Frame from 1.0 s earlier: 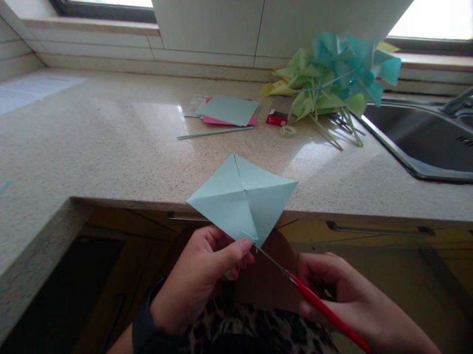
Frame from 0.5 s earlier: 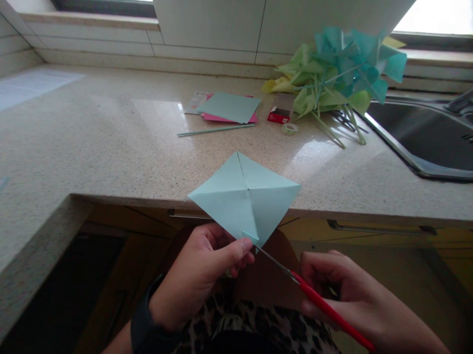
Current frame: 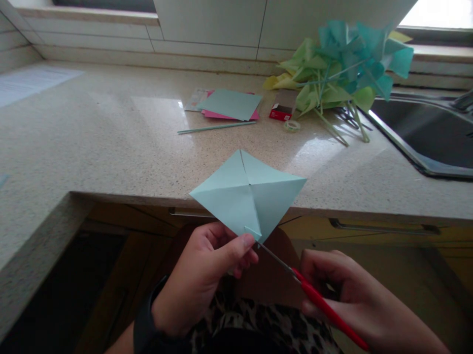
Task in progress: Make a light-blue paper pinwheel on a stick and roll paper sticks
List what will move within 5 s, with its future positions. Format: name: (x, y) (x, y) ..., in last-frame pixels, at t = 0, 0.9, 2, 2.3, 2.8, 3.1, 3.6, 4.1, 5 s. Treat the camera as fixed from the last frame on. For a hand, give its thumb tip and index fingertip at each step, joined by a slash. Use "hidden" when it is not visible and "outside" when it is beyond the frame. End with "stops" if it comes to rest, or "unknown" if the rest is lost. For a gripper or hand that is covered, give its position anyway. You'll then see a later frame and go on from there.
light-blue paper square with diagonal cuts: (250, 188) (236, 185) (237, 185) (236, 184) (235, 184) (234, 185) (245, 190) stops
red-handled scissors: (303, 281) (292, 283) (292, 281) (293, 281) (293, 280) (306, 280) (299, 274) (305, 251) (300, 236)
left hand: (256, 235)/(254, 248) (255, 227)/(253, 241) (254, 227)/(253, 239) (254, 226)/(252, 238) (253, 226)/(252, 238) (250, 226)/(248, 245) (242, 223)/(246, 244) (259, 238)/(254, 231) (261, 241)/(258, 241)
right hand: (292, 304)/(315, 304) (280, 301)/(302, 303) (277, 292)/(301, 300) (278, 293)/(305, 302) (279, 291)/(308, 299) (290, 291)/(318, 300) (289, 288)/(307, 296) (283, 256)/(291, 263) (264, 245)/(279, 246)

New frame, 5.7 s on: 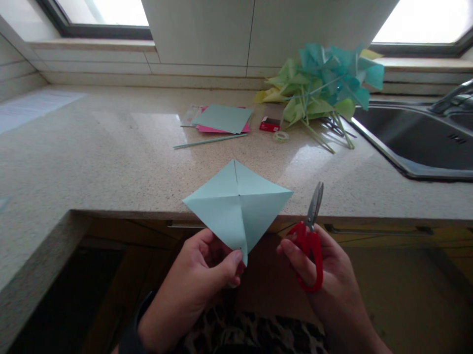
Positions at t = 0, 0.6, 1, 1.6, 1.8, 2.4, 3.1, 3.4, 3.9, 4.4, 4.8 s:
light-blue paper square with diagonal cuts: (239, 199) (245, 201) (247, 203) (240, 206) (244, 204) (243, 193) (231, 204) (230, 197) (236, 209) (246, 200) (247, 199)
red-handled scissors: (308, 237) (296, 243) (284, 245) (281, 247) (287, 244) (285, 239) (307, 235) (303, 238) (290, 236) (300, 236) (297, 238)
left hand: (248, 250)/(242, 249) (253, 254)/(251, 254) (249, 256)/(252, 254) (249, 260)/(251, 259) (242, 251)/(244, 255) (231, 235)/(233, 246) (193, 231)/(199, 229) (191, 222)/(191, 237) (189, 211)/(185, 235) (249, 269)/(255, 240) (253, 260)/(257, 252)
right hand: (280, 240)/(290, 245) (267, 251)/(278, 251) (254, 255)/(267, 255) (254, 257)/(266, 256) (254, 253)/(268, 256) (261, 243)/(269, 247) (279, 233)/(288, 242) (273, 237)/(281, 237) (263, 240)/(272, 243) (272, 229)/(272, 232) (268, 232)/(271, 238)

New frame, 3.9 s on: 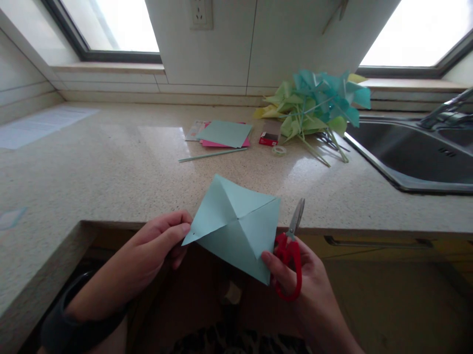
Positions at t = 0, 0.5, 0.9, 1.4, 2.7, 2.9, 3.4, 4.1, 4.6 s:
light-blue paper square with diagonal cuts: (237, 221) (247, 212) (248, 211) (249, 211) (253, 209) (251, 209) (249, 210) stops
red-handled scissors: (289, 248) (299, 248) (296, 250) (318, 257) (283, 250) (282, 250) (285, 256) (299, 310) (297, 308)
left hand: (193, 223)/(189, 246) (250, 282)/(255, 251) (254, 272)/(257, 263) (248, 256)/(249, 258) (249, 260)/(248, 269) (248, 259)/(248, 270) (248, 257)/(248, 268) (247, 251)/(246, 264) (247, 251)/(246, 264)
right hand: (263, 251)/(272, 254) (271, 241)/(272, 244) (268, 244)/(271, 250) (275, 255)/(286, 256) (253, 258)/(266, 256) (253, 259)/(266, 256) (261, 263)/(271, 270) (291, 331)/(308, 329) (287, 326)/(308, 328)

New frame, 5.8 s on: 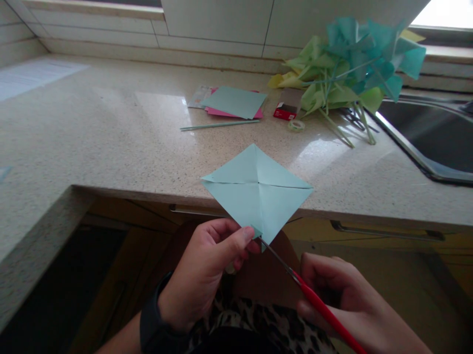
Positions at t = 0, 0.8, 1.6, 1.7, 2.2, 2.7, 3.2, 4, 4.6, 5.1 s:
light-blue paper square with diagonal cuts: (258, 186) (259, 187) (259, 188) (258, 187) (259, 188) (260, 189) (260, 190) (252, 187) (248, 185) (248, 183)
red-handled scissors: (305, 287) (305, 288) (306, 290) (306, 289) (307, 290) (306, 290) (307, 292) (296, 291) (294, 288) (294, 287)
right hand: (289, 305)/(314, 309) (292, 308)/(312, 309) (291, 309)/(318, 312) (292, 308)/(319, 312) (294, 309)/(316, 314) (292, 307)/(321, 315) (291, 310)/(320, 315) (285, 312)/(299, 311) (277, 303)/(300, 310) (278, 304)/(308, 309)

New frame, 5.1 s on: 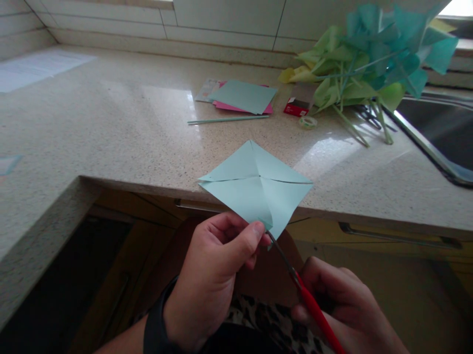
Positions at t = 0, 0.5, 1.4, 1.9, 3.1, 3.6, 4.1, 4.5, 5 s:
light-blue paper square with diagonal cuts: (259, 180) (254, 180) (257, 182) (256, 182) (257, 183) (255, 184) (264, 188) (255, 183) (238, 171)
red-handled scissors: (302, 289) (319, 288) (307, 290) (307, 291) (313, 290) (329, 291) (333, 283) (334, 270) (314, 263)
left hand: (267, 223)/(263, 238) (262, 223)/(260, 237) (266, 227)/(262, 238) (266, 227)/(261, 239) (260, 224)/(257, 233) (267, 235)/(255, 221) (288, 259)/(272, 227) (253, 238)/(251, 220) (189, 205)/(180, 199)
right hand: (286, 305)/(317, 313) (299, 300)/(330, 312) (289, 311)/(316, 312) (291, 311)/(318, 313) (308, 312)/(319, 307) (318, 310)/(335, 311) (316, 291)/(342, 301) (323, 272)/(334, 287) (302, 267)/(314, 279)

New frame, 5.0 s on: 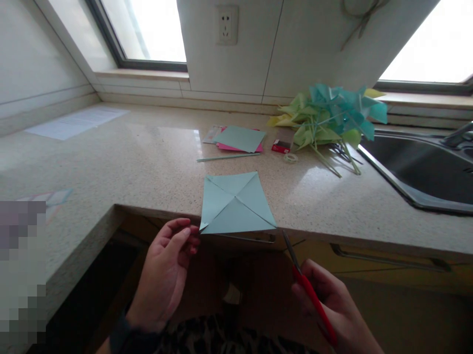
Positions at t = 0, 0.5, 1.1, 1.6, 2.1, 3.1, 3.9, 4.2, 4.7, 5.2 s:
light-blue paper square with diagonal cuts: (235, 200) (235, 200) (238, 194) (248, 199) (249, 198) (254, 203) (264, 206) (262, 207) (260, 208) (252, 206)
red-handled scissors: (302, 280) (305, 278) (302, 278) (300, 279) (300, 281) (308, 270) (290, 243) (289, 242) (291, 244) (297, 293)
left hand: (197, 228)/(190, 223) (259, 268)/(259, 243) (253, 236)/(258, 227) (253, 239)/(250, 241) (250, 234)/(247, 234) (254, 242)/(234, 245) (256, 241)/(247, 241) (261, 248)/(261, 252) (263, 249)/(261, 257) (252, 240)/(252, 249)
right hand: (291, 283)/(305, 297) (293, 279)/(305, 295) (291, 279)/(304, 294) (289, 280)/(304, 295) (285, 287)/(302, 297) (283, 268)/(291, 274) (264, 246)/(275, 248) (263, 246)/(274, 248) (267, 247)/(277, 252) (280, 301)/(302, 310)

